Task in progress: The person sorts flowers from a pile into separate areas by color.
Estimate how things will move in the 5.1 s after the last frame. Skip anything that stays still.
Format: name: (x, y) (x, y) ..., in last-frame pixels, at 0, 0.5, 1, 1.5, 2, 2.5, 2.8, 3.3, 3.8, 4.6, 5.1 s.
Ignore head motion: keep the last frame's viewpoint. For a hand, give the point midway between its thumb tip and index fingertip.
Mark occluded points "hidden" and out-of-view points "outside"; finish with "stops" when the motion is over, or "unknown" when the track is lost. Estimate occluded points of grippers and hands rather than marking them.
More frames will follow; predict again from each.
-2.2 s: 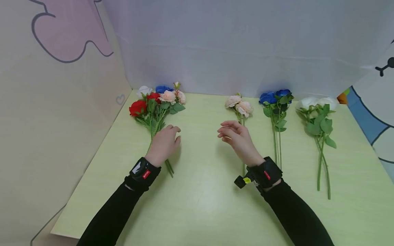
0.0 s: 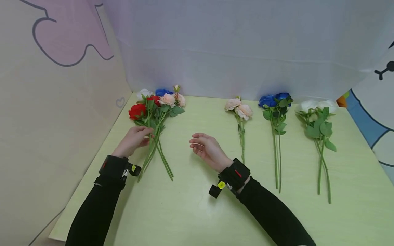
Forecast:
white rose: (150, 113) (150, 114) (153, 97) (186, 88) (215, 85) (221, 91) (225, 96) (227, 97) (227, 96) (242, 98) (277, 106)
left hand: (153, 130) (155, 130) (161, 128) (189, 129) (214, 133) (222, 142) (223, 144) (223, 145) (223, 143) (216, 132) (221, 126)
right hand: (192, 137) (196, 137) (202, 136) (215, 131) (224, 125) (224, 123) (222, 125) (221, 126) (223, 125) (237, 126) (273, 132)

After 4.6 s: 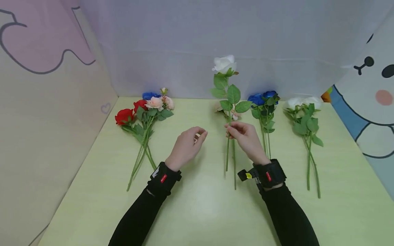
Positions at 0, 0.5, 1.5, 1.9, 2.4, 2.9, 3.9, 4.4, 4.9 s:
white rose: (230, 98) (264, 104) (309, 122) (309, 125) stops
left hand: (206, 133) (210, 127) (223, 134) (223, 135) (221, 136) (214, 134) (167, 130) (143, 137) (140, 146)
right hand: (226, 127) (262, 130) (314, 142) (314, 145) (315, 145) (309, 135) (250, 123) (221, 127) (199, 130)

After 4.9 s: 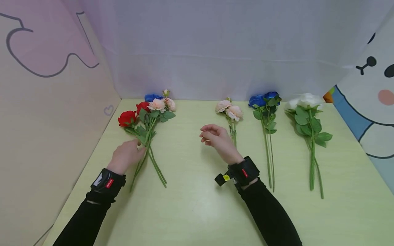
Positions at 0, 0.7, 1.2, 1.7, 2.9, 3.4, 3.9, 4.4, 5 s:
pink flower sprig with bud: (153, 122) (153, 123) (156, 123) (159, 124) (173, 122) (200, 123) (217, 125) (221, 126) (216, 126)
left hand: (142, 147) (142, 154) (153, 150) (159, 152) (173, 153) (198, 155) (217, 157) (225, 160) (222, 159)
right hand: (201, 131) (195, 135) (194, 136) (195, 136) (217, 131) (231, 132) (240, 131) (243, 134) (237, 143)

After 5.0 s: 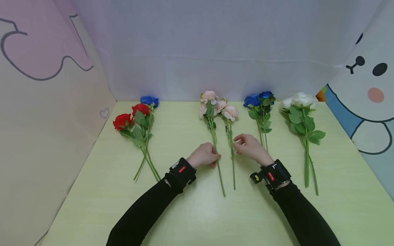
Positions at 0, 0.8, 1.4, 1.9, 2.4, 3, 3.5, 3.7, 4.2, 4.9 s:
pink flower sprig with bud: (212, 126) (228, 123) stops
left hand: (218, 159) (224, 156) (224, 154) (224, 154) (210, 143) (178, 136) (157, 139) (147, 142) (140, 152) (143, 159)
right hand: (233, 142) (233, 143) (231, 144) (231, 144) (233, 138) (223, 132) (205, 133) (197, 134) (190, 139) (191, 139)

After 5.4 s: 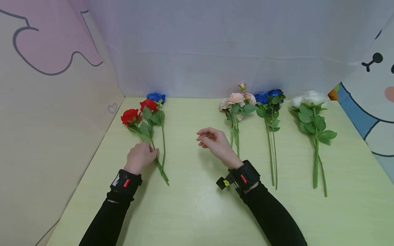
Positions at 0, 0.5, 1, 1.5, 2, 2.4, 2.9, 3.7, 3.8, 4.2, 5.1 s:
red rose: (140, 135) (140, 135) (137, 133) (134, 133) (127, 124) (127, 116) (150, 112) (190, 117) (193, 119) (200, 122) (202, 123)
left hand: (154, 155) (159, 153) (142, 153) (137, 154) (130, 145) (129, 138) (150, 134) (187, 137) (190, 137) (197, 140) (199, 143)
right hand: (198, 136) (199, 136) (199, 136) (197, 137) (196, 138) (199, 137) (213, 135) (222, 136) (221, 136) (220, 137) (223, 141)

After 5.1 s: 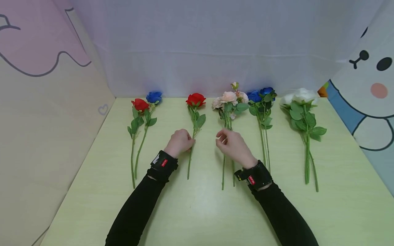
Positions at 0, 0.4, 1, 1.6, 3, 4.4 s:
left hand: (192, 143) (195, 143) (193, 143) (191, 142) (150, 128) (131, 142)
right hand: (216, 140) (214, 142) (214, 143) (214, 141) (194, 132) (171, 149)

